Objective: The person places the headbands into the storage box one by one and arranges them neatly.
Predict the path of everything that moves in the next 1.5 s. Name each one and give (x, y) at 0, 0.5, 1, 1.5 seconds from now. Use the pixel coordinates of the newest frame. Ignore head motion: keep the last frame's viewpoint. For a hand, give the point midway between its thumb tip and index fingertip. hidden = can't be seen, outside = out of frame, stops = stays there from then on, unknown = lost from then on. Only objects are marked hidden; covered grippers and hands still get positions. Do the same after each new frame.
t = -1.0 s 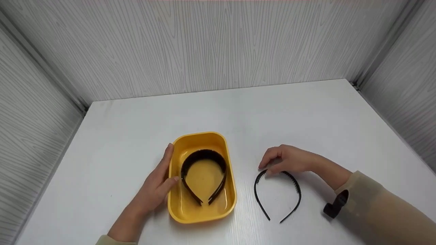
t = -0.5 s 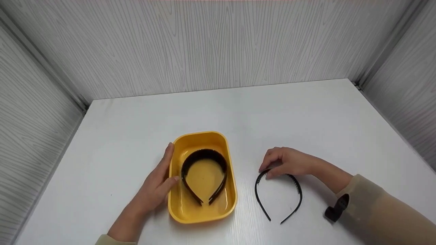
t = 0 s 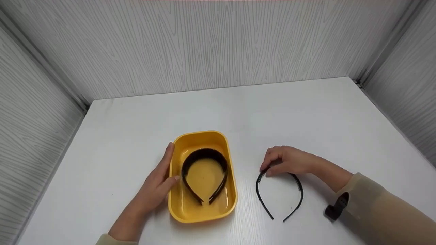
thin black headband: (280, 192) (280, 191) (281, 189) (281, 180)
right hand: (262, 169) (261, 169) (262, 167) (262, 160)

